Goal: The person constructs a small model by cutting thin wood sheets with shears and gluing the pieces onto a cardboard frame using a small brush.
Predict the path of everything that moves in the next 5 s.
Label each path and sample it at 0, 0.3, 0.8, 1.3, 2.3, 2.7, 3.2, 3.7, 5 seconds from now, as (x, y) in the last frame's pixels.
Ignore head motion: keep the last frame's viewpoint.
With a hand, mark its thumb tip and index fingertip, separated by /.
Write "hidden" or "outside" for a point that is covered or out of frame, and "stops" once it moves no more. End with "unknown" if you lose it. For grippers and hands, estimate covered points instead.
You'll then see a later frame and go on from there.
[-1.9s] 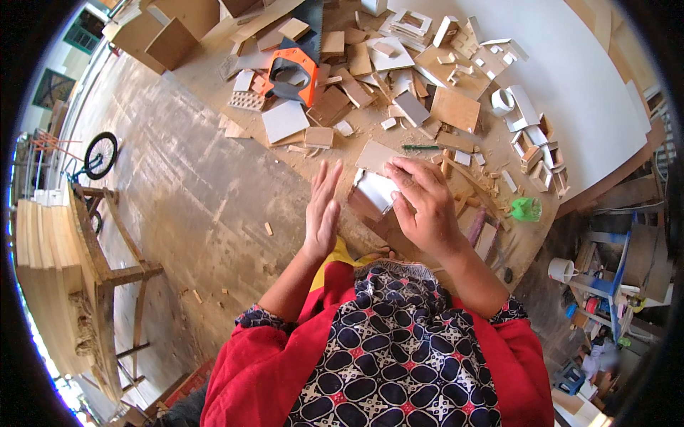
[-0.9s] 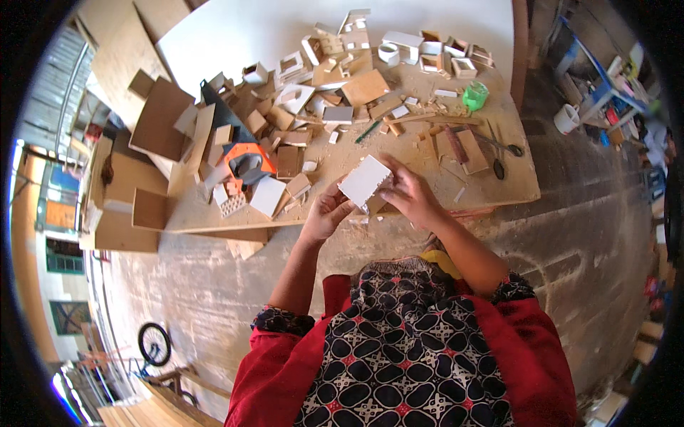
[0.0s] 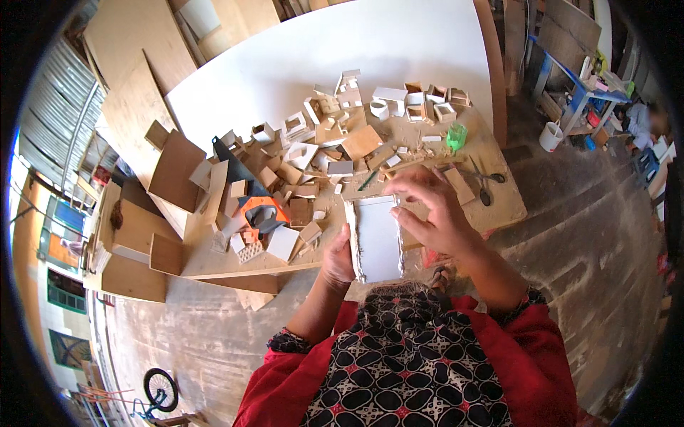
small white-sided wooden box: (375, 238) (380, 231) (385, 229) (394, 234) (396, 232) (387, 219) (386, 215) (384, 213) (382, 207)
left hand: (341, 223)/(371, 211) (343, 210)/(380, 200) (354, 213)/(381, 201) (359, 219)/(394, 205) (355, 211)/(394, 197) (345, 197)/(381, 183) (346, 192)/(383, 178) (344, 192)/(383, 178) (352, 200)/(385, 184)
right hand: (396, 210)/(390, 184) (391, 205)/(376, 198) (399, 203)/(383, 190) (397, 207)/(389, 198) (400, 223)/(388, 184) (406, 268)/(366, 183) (402, 259)/(360, 187) (397, 261)/(357, 190) (399, 250)/(357, 189)

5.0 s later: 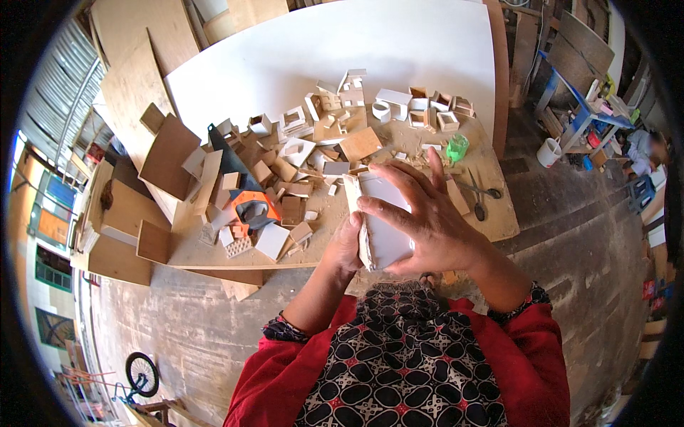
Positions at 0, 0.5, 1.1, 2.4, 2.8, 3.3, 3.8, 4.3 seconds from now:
small white-sided wooden box: (378, 220) (378, 210) (377, 204) (383, 201) (385, 200) (376, 197) (362, 198) (376, 197)
left hand: (349, 210)/(383, 193) (345, 206)/(381, 189) (349, 192)/(372, 182) (368, 188)/(379, 184) (370, 187)/(380, 184) (355, 191)/(371, 182) (358, 206)/(359, 191) (387, 222)/(371, 198)
right hand: (391, 264)/(357, 204) (399, 253)/(387, 156) (401, 240)/(369, 163) (409, 235)/(378, 159) (410, 235)/(378, 159) (407, 248)/(403, 144) (406, 227)/(410, 179) (387, 221)/(408, 147)

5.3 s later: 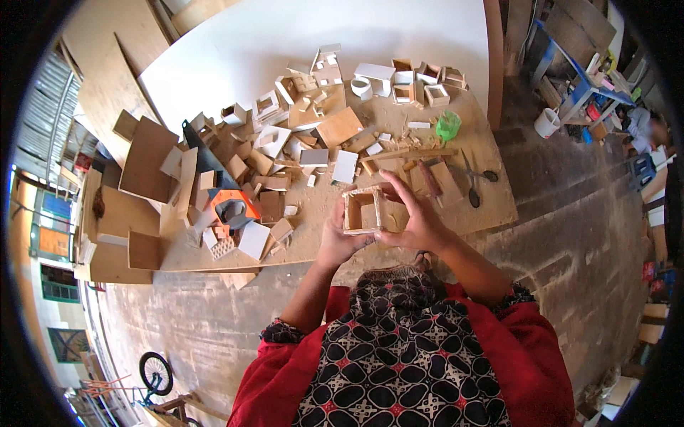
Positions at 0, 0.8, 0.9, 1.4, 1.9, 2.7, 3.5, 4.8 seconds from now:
small white-sided wooden box: (364, 210) (366, 218) (366, 222) (367, 226) (355, 230) (364, 225) (374, 219) (372, 220)
left hand: (380, 236)/(354, 189) (376, 254)/(354, 185) (373, 252)/(367, 188) (370, 247)/(381, 204) (363, 248)/(374, 220) (367, 246)/(373, 226) (366, 241)/(379, 203) (358, 238)/(374, 202)
right hand: (382, 231)/(384, 170) (379, 252)/(382, 185) (378, 253)/(382, 188) (374, 246)/(373, 206) (373, 246)/(373, 209) (374, 245)/(374, 209) (385, 268)/(377, 241) (385, 281)/(376, 241)

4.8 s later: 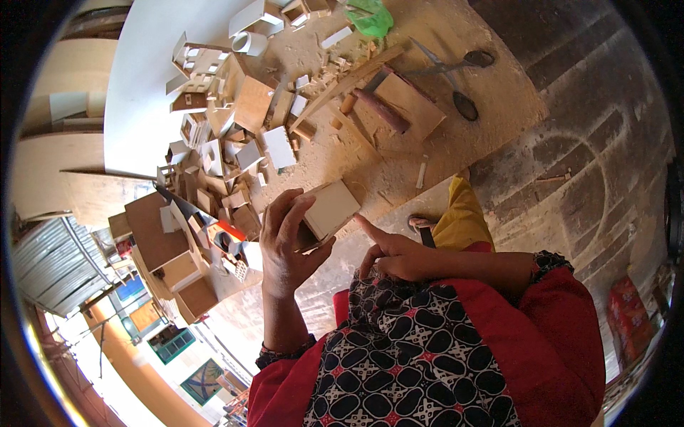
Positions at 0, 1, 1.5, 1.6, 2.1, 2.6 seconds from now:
left hand: (324, 237)/(310, 198) (327, 236)/(320, 213) stops
right hand: (380, 266)/(357, 216) (361, 221)/(352, 203) stops

